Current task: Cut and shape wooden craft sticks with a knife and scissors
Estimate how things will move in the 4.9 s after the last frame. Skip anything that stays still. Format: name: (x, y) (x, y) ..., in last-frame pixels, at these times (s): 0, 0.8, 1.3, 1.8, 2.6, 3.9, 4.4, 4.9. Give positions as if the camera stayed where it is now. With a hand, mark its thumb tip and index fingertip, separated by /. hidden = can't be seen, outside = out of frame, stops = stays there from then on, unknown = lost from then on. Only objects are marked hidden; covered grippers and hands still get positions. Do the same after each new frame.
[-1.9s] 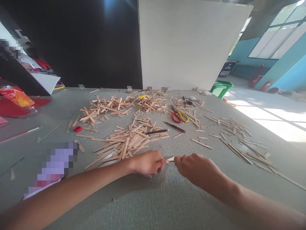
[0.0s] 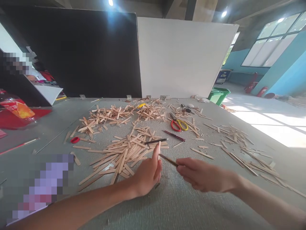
small knife with a brass-colored handle: (170, 161) (171, 159) (167, 161) (167, 160) (176, 147) (169, 157) (170, 158) (171, 159)
wooden craft stick: (159, 149) (161, 151) (158, 151) (159, 150) (164, 144) (166, 151) (170, 155) (169, 151)
left hand: (164, 161)/(160, 144) (164, 163)/(161, 145) (162, 162)/(159, 145) (160, 164)/(157, 145) (160, 153)/(151, 139) (164, 159)/(160, 170) (164, 162)/(161, 173) (165, 159)/(164, 170)
right hand: (179, 170)/(182, 177) (178, 165)/(182, 176) (175, 164)/(177, 174) (174, 162)/(174, 170) (181, 149)/(178, 154) (169, 168)/(174, 174) unknown

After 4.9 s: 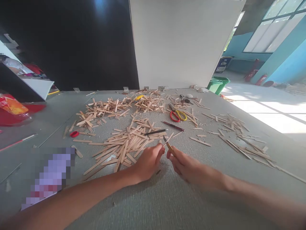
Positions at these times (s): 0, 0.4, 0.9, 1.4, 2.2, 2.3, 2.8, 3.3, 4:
small knife with a brass-colored handle: (170, 148) (173, 141) (169, 151) (173, 155) (177, 158) (177, 158) (179, 151) (173, 149) (199, 129)
wooden craft stick: (168, 141) (167, 135) (166, 153) (168, 158) (170, 162) (170, 162) (168, 151) (163, 147) (159, 149)
left hand: (164, 148)/(163, 158) (167, 149)/(164, 150) (174, 163)/(169, 139) (171, 167)/(173, 153) (171, 174)/(176, 155) (172, 175)/(176, 155) (160, 142)/(171, 143) (169, 149)/(164, 138) (168, 153)/(163, 146)
right hand: (169, 159)/(168, 164) (178, 146)/(178, 150) (193, 158)/(171, 150) (189, 156)/(182, 158) (197, 158)/(186, 161) (197, 158)/(186, 162) (188, 151)/(193, 160) (181, 151)/(183, 160) (202, 132)/(201, 139)

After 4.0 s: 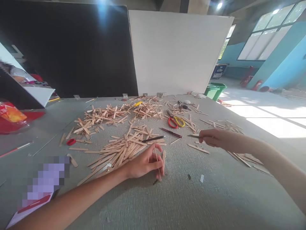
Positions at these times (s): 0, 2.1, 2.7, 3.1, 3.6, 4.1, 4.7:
small knife with a brass-colored handle: (196, 136) (181, 164) (178, 166) (175, 161) (173, 164) (170, 165) (174, 164)
wooden craft stick: (156, 157) (164, 155) (165, 157) (162, 152) (163, 156) (160, 160) (168, 161)
left hand: (165, 162)/(161, 155) (159, 168)/(153, 186) (160, 166)/(154, 181) (156, 162)/(144, 180) (150, 173)/(150, 183) (157, 165)/(151, 181) (163, 157)/(160, 171)
right hand: (200, 139)/(199, 146) (225, 173)/(191, 166) (207, 202)/(189, 164) (206, 184)/(185, 161) (203, 180)/(182, 162) (197, 179)/(178, 165) (192, 171)/(180, 168)

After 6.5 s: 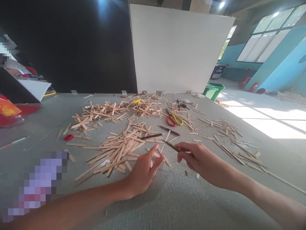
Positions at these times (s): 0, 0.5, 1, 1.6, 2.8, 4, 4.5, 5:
small knife with a brass-colored handle: (175, 148) (167, 160) (166, 166) (168, 163) (175, 168) (172, 165) (171, 165) (170, 166)
wooden craft stick: (165, 141) (163, 150) (166, 154) (165, 153) (167, 170) (165, 163) (164, 162) (163, 159)
left hand: (162, 157)/(159, 147) (158, 156)/(156, 168) (160, 161)/(156, 172) (160, 161)/(156, 172) (169, 180)/(166, 170) (174, 175)/(166, 167) (174, 175)/(165, 167) (173, 173)/(167, 165)
right hand: (179, 153)/(175, 158) (166, 167)/(171, 176) (161, 171)/(168, 179) (167, 176)/(171, 179) (183, 166)/(184, 178) (179, 167)/(184, 175) (179, 168)/(183, 176) (179, 168)/(178, 175)

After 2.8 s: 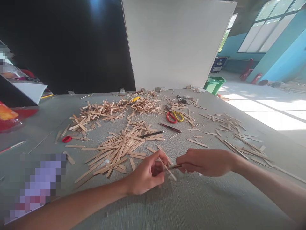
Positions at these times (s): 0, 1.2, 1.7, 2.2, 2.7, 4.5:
small knife with a brass-colored handle: (175, 167) (173, 164) (172, 164) (170, 165) (171, 162) (195, 140)
wooden craft stick: (168, 170) (165, 162) (164, 162) (163, 159) (158, 162) (152, 155)
left hand: (169, 180)/(166, 169) (175, 175)/(167, 166) (175, 175)/(165, 166) (173, 173)/(168, 164) (172, 174)/(161, 165) (163, 161)/(156, 157)
right hand: (184, 165)/(185, 177) (180, 166)/(186, 174) (180, 167)/(185, 175) (180, 167)/(179, 174) (184, 168)/(183, 174) (199, 142)/(202, 148)

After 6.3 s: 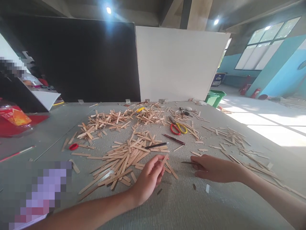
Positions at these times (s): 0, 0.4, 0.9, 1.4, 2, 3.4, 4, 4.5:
small knife with a brass-colored handle: (190, 163) (191, 163) (189, 158) (176, 170) (175, 176) (173, 182) (172, 183) (172, 184)
wooden craft stick: (164, 162) (164, 163) (159, 159) (168, 174) (165, 184) (167, 187) (167, 184) (167, 184)
left hand: (166, 161)/(168, 163) (164, 169)/(167, 167) (165, 156)/(164, 162) (170, 160)/(169, 163) (171, 168)/(165, 172) (172, 169)/(164, 173) (172, 166)/(163, 171) (173, 167)/(163, 171)
right hand: (199, 174)/(200, 172) (198, 174)/(200, 171) (191, 161)/(197, 168) (181, 168)/(185, 177) (179, 178)/(185, 184) (186, 182)/(184, 188) (183, 183)/(183, 189) (180, 183)/(184, 190)

